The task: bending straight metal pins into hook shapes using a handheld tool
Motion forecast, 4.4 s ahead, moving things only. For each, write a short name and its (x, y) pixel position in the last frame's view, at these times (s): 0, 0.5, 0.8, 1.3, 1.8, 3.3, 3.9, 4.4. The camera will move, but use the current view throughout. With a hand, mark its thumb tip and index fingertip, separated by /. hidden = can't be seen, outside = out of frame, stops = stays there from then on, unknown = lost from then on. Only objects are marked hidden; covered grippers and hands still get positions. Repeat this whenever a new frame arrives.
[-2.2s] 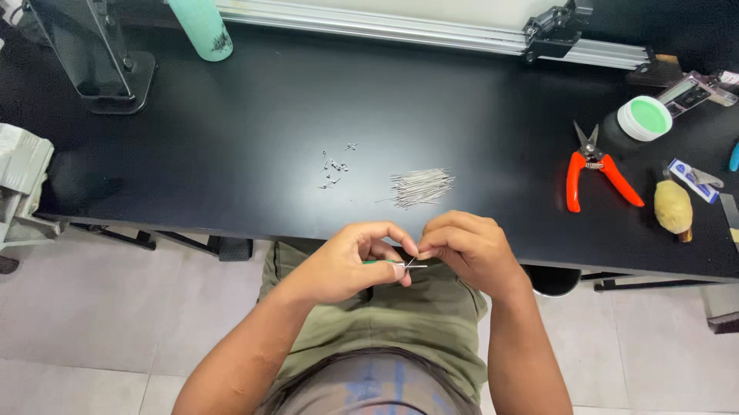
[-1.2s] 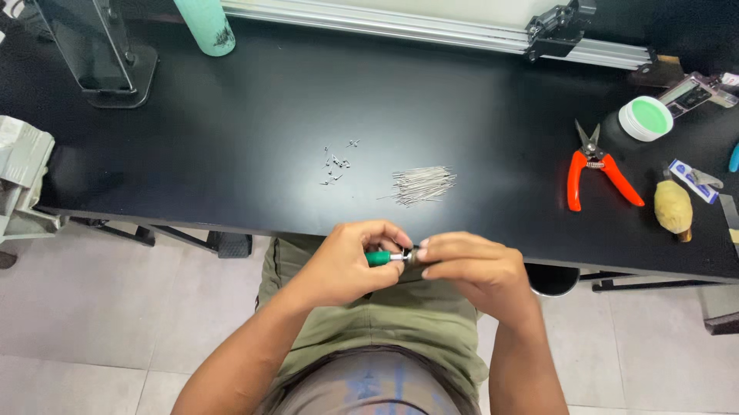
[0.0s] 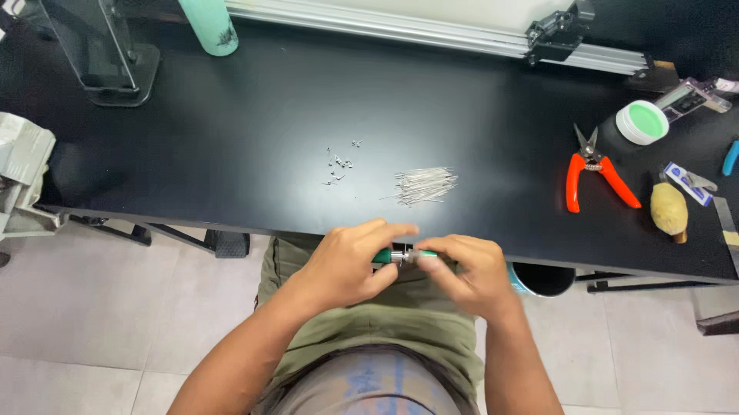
green-handled tool with thin metal shaft: (388, 256) (393, 259) (387, 253) (319, 186) (358, 227) (389, 261) (388, 263) (395, 263)
thin metal pin: hidden hidden hidden hidden hidden (412, 244) (402, 278) hidden
left hand: (391, 261)/(412, 237) (393, 263)/(415, 229) (387, 260)/(407, 221) (341, 186)/(321, 167) (380, 226)/(388, 214) (401, 270)/(409, 253) (393, 267)/(409, 252) (399, 266)/(422, 240)
right hand: (422, 256)/(419, 254) (424, 244)/(433, 286) (425, 259)/(418, 246) (442, 201)/(438, 190) (439, 183)/(438, 190) (436, 269)/(428, 277) (424, 270)/(417, 260) (432, 248)/(442, 286)

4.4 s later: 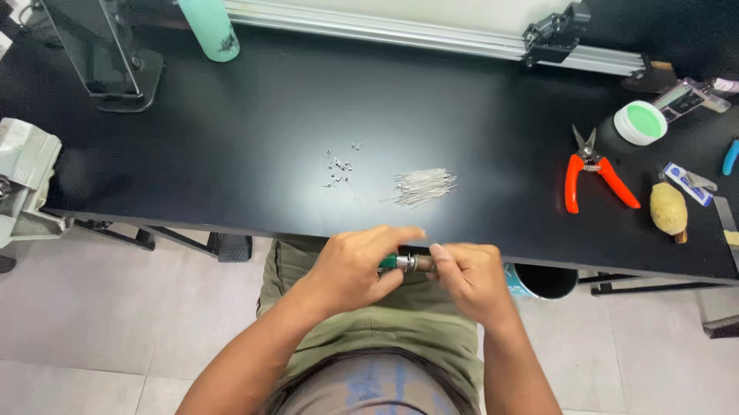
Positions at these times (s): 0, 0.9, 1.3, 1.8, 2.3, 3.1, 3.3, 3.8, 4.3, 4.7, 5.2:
green-handled tool with thin metal shaft: (394, 262) (338, 198) (341, 222) (396, 269) (388, 253) (397, 266) (393, 262) (396, 267) (388, 268) (328, 177) (317, 180)
green-handled bending tool with metal sleeve: (425, 263) (480, 194) (470, 210) (456, 231) (441, 255) (428, 265) (426, 262) (428, 269) (417, 268) (481, 190) hidden
left hand: (399, 265)/(421, 239) (355, 201)/(347, 162) (364, 221)/(371, 204) (406, 276)/(422, 261) (400, 265)/(403, 244) (396, 268)/(408, 257) (395, 263)/(416, 249) (399, 274)/(424, 243) (390, 275)/(409, 236) (352, 180)/(338, 156) (340, 177)/(332, 154)
right hand: (431, 247)/(441, 284) (464, 198)/(453, 182) (438, 184)/(438, 185) (426, 250)/(428, 255) (438, 265)/(435, 247) (432, 242)/(432, 272) (429, 269)/(423, 256) (441, 251)/(441, 293) (419, 255)/(416, 276) (456, 194)/(451, 183) (444, 185)/(448, 188)

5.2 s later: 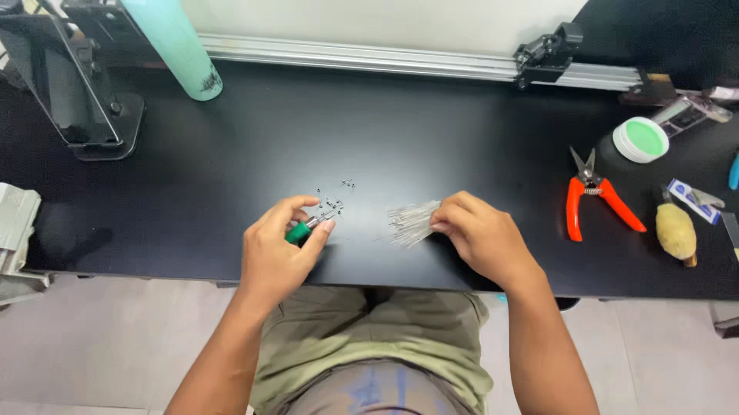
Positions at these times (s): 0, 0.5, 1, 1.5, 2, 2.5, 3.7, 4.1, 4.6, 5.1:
green-handled tool with thin metal shaft: (304, 229) (379, 300) (388, 315) (378, 305) (379, 309) (393, 314) (388, 309) (345, 261) (312, 245) (356, 292)
green-handled bending tool with metal sleeve: hidden hidden hidden (446, 291) (425, 304) (431, 313) (417, 308) (469, 243) hidden hidden
thin metal pin: hidden (409, 291) (410, 310) (398, 297) (396, 296) (411, 300) hidden hidden hidden hidden
left hand: (327, 224)/(317, 202) (389, 310)/(405, 281) (401, 325)/(420, 307) (390, 316)/(405, 292) (390, 318)/(397, 295) (407, 339)/(406, 289) (387, 310)/(409, 282) (361, 267)/(359, 216) (340, 240)/(326, 216) (377, 290)/(383, 273)
right hand: (435, 223)/(439, 226) (423, 274)/(425, 280) (429, 280)/(427, 294) (443, 298)/(429, 275) (433, 311)/(422, 307) (444, 292)/(444, 339) (428, 290)/(429, 330) (461, 252)/(454, 223) (424, 232)/(421, 224) (435, 233)/(434, 239)

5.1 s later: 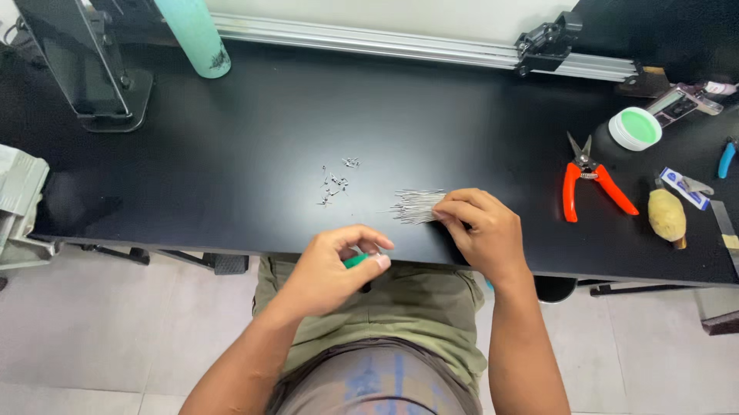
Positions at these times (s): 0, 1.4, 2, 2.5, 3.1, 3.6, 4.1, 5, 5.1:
green-handled tool with thin metal shaft: (361, 261) (389, 268) (397, 276) (390, 275) (390, 274) (382, 264) (321, 208) (390, 283) (388, 273)
green-handled bending tool with metal sleeve: hidden (442, 268) (429, 279) (421, 276) (418, 274) (440, 254) (444, 254) (451, 253) (452, 253)
thin metal pin: hidden (404, 246) (416, 262) (406, 268) hidden hidden hidden hidden hidden
left hand: (382, 259)/(388, 243) (405, 279)/(406, 259) (406, 287)/(403, 265) (396, 279)/(417, 246) (385, 277)/(398, 273) (392, 283)/(403, 217) (344, 205)/(339, 184) (402, 291)/(417, 273) (400, 283)/(409, 262)
right hand: (439, 208)/(438, 215) (437, 276)/(441, 267) (438, 267)/(450, 298) (430, 268)/(425, 281) (419, 285)/(414, 270) (438, 268)/(431, 245) (439, 208)/(440, 213) (432, 257)/(422, 239) (447, 265)/(434, 233)

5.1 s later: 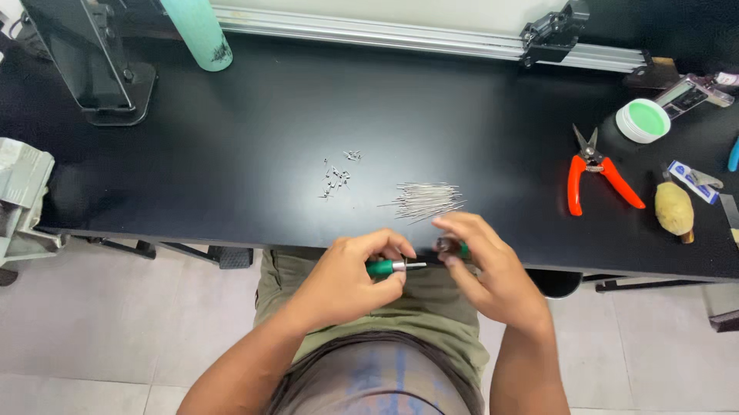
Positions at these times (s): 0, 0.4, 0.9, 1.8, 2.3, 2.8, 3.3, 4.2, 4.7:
green-handled tool with thin metal shaft: (388, 266) (387, 263) (397, 268) (397, 272) (390, 266) (315, 190) (374, 266) (391, 266) (393, 270)
green-handled bending tool with metal sleeve: (453, 247) (436, 260) (431, 271) (422, 271) (424, 267) hidden hidden (451, 252) (425, 270)
thin metal pin: (406, 258) (403, 240) (413, 259) hidden hidden hidden hidden hidden hidden
left hand: (400, 277)/(410, 256) (399, 272)/(404, 251) (411, 283)/(409, 254) (390, 273)/(408, 264) (393, 275)/(412, 228) (339, 189)/(323, 166) (391, 273)/(405, 257) (402, 282)/(411, 255) (402, 281)/(413, 262)
right hand: (448, 259)/(435, 227) (440, 267)/(437, 263) (439, 252)/(442, 297) (429, 254)/(443, 292) (428, 268)/(417, 262) (448, 219)/(445, 207) (450, 224)/(453, 234) (447, 264)/(439, 239) (435, 278)/(431, 291)

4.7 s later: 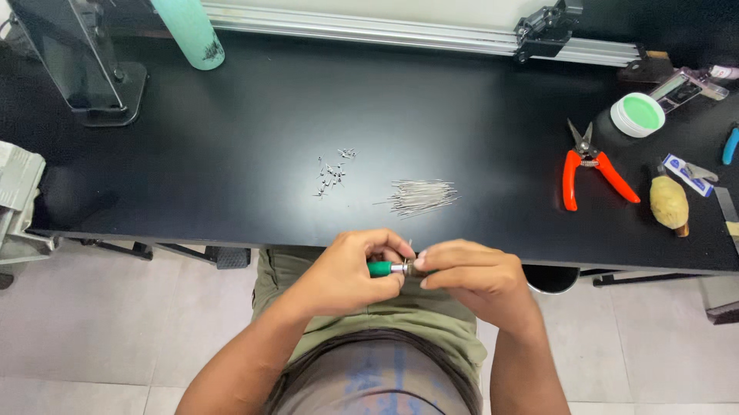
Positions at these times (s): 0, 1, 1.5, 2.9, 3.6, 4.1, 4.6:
green-handled tool with thin metal shaft: (387, 267) (386, 266) (388, 262) (368, 257) (388, 270) (382, 255) (384, 261)
green-handled bending tool with metal sleeve: (419, 267) (419, 266) (420, 263) hidden hidden (440, 246) (417, 262)
thin metal pin: (410, 248) (399, 274) hidden hidden hidden hidden hidden
thin metal pin: hidden hidden hidden hidden (410, 266) (408, 254) (406, 242)
left hand: (397, 278)/(407, 259) (387, 269)/(401, 260) (390, 266)/(414, 236) (388, 258)/(396, 247) (400, 276)/(416, 259) (394, 267)/(401, 244) (396, 269)/(401, 252)
right hand: (429, 275)/(425, 288) (422, 273)/(414, 263) (425, 252)/(437, 280) (435, 200)/(435, 202) (426, 245)/(424, 252) (436, 257)/(429, 229) (426, 267)/(421, 280)

